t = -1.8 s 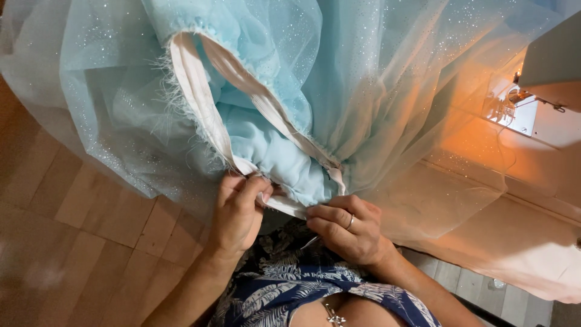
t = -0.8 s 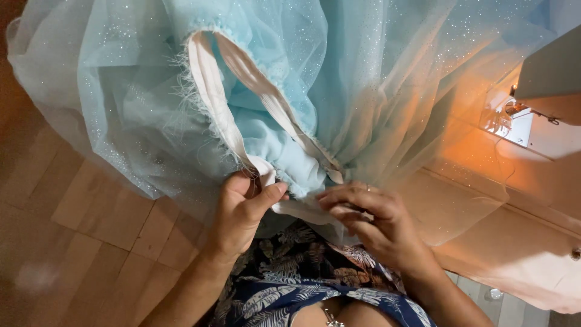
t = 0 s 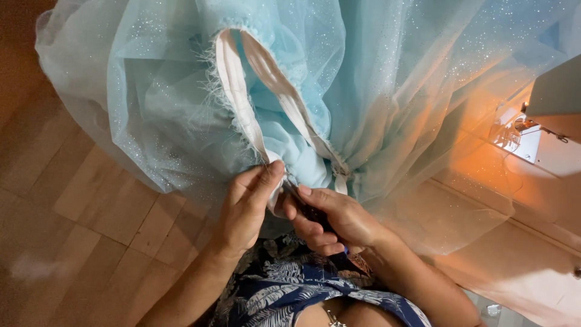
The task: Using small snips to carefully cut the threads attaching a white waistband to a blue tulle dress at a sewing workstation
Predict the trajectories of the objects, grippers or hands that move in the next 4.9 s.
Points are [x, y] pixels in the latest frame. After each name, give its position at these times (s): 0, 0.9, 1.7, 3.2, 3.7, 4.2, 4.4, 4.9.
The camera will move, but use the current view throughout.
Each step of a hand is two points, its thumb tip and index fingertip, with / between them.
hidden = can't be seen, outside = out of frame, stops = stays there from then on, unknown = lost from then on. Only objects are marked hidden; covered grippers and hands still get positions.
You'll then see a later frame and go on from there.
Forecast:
small dark-handled thread snips: [314, 213] [328, 218] [324, 214] [336, 195] [325, 208] [323, 205] stops
left hand: [275, 161]/[282, 191] [290, 154]/[292, 183] [290, 161]/[290, 192] [289, 159]/[287, 192] [287, 160]/[288, 192] [289, 160]/[287, 191] [289, 161]/[287, 193] [296, 174]/[290, 195]
right hand: [302, 184]/[288, 215] [317, 190]/[308, 219] [310, 181]/[306, 212] [322, 161]/[315, 187] [312, 177]/[306, 206] [309, 174]/[304, 202] stops

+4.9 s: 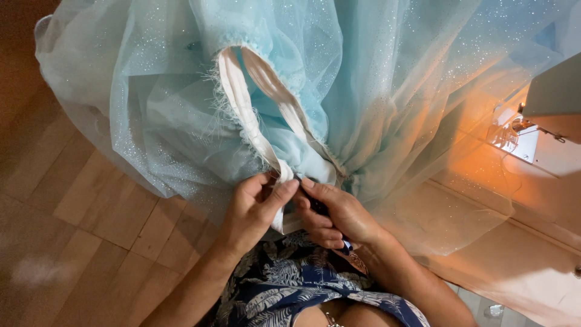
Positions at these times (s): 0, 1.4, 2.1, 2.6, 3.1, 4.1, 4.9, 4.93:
left hand: [293, 178]/[287, 198] [280, 180]/[278, 182] [269, 179]/[274, 170] [271, 182]/[276, 172] [269, 182]/[276, 172] [270, 181]/[277, 172] [271, 179]/[279, 167] [271, 179]/[279, 167]

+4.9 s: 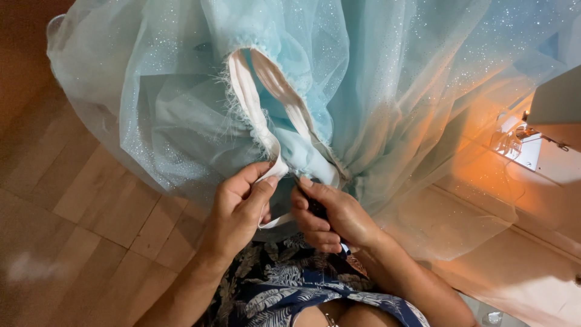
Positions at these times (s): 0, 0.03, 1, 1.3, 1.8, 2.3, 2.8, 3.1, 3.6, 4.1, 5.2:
small dark-handled thread snips: [317, 209] [317, 209] [311, 209] [332, 188] [337, 181] [347, 192] [332, 232] [333, 220] [333, 220] stops
left hand: [274, 180]/[282, 168] [274, 180]/[283, 168] [273, 182]/[280, 171] [271, 178]/[267, 167] [282, 175]/[279, 179] [299, 186]/[296, 187] [293, 186]/[292, 186] [291, 186]/[291, 185] [292, 185]/[293, 184] [291, 186]/[293, 183] [289, 183]/[292, 178]
right hand: [301, 173]/[299, 201] [300, 174]/[299, 201] [297, 175]/[296, 204] [291, 196]/[314, 176] [311, 184]/[319, 174] [317, 204]/[332, 184] [327, 207]/[305, 230] [317, 192]/[316, 217] [316, 192]/[315, 216] [313, 189]/[315, 211] [317, 189]/[319, 212]

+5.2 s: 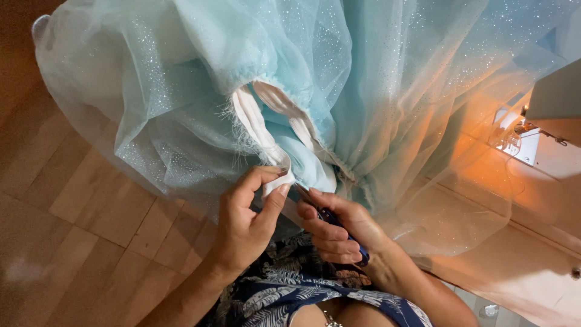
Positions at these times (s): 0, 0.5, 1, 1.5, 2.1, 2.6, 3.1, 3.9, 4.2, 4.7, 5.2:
small dark-handled thread snips: [329, 217] [327, 218] [327, 218] [326, 217] [321, 222] [323, 220] [322, 220] [321, 222] [320, 222] [332, 195] [339, 197]
left hand: [283, 185]/[286, 180] [284, 187]/[286, 184] [284, 186]/[286, 183] [282, 187]/[285, 183] [282, 187]/[284, 185] [280, 186]/[282, 180] [281, 187]/[284, 183] [282, 190]/[285, 189] [283, 192]/[287, 190] [273, 192]/[275, 190] [274, 182]/[275, 188]
right hand: [312, 191]/[314, 214] [310, 190]/[312, 213] [310, 190]/[313, 213] [308, 190]/[310, 214] [305, 190]/[304, 216] [307, 189]/[306, 216] [306, 190]/[304, 216] [305, 190]/[306, 216] [305, 190]/[306, 215] [298, 203]/[319, 178] [319, 193]/[336, 186]

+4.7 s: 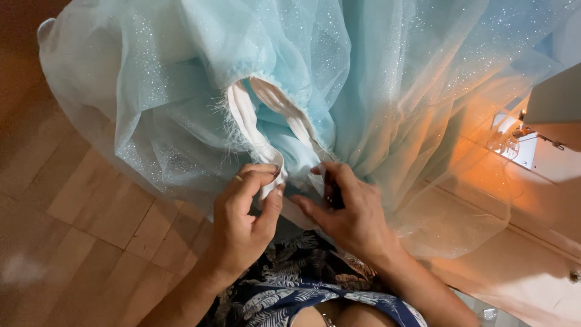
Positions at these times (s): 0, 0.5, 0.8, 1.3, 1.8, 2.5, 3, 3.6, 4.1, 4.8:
small dark-handled thread snips: [332, 193] [339, 195] [326, 197] [331, 196] [352, 192] [321, 214] stops
left hand: [274, 188]/[276, 187] [275, 178]/[276, 185] [274, 180]/[275, 184] [277, 176]/[278, 177] [278, 176]/[281, 172] [282, 178]/[286, 171] [286, 176]/[287, 178] [277, 178]/[280, 176] stops
right hand: [298, 200]/[319, 175] [318, 191]/[336, 184] [306, 201]/[321, 183] [309, 200]/[322, 188] [336, 194]/[331, 184] [312, 183]/[304, 210] [314, 179]/[305, 203] [310, 185]/[306, 212] [312, 182]/[307, 209] [312, 180]/[307, 202]

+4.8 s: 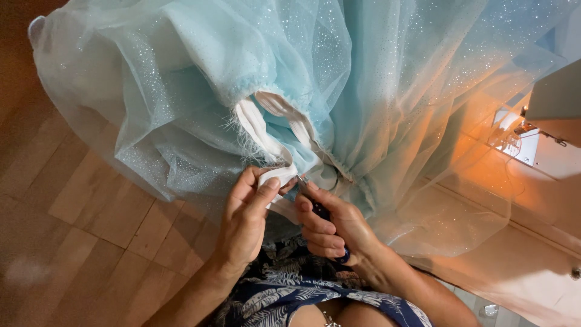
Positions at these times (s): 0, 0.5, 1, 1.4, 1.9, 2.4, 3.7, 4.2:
left hand: [276, 178]/[278, 176] [268, 174]/[270, 175] [266, 175]/[265, 177] [266, 168]/[270, 169] [265, 168]/[269, 164] [266, 169]/[272, 163] [263, 171]/[268, 165] [263, 173]/[270, 167]

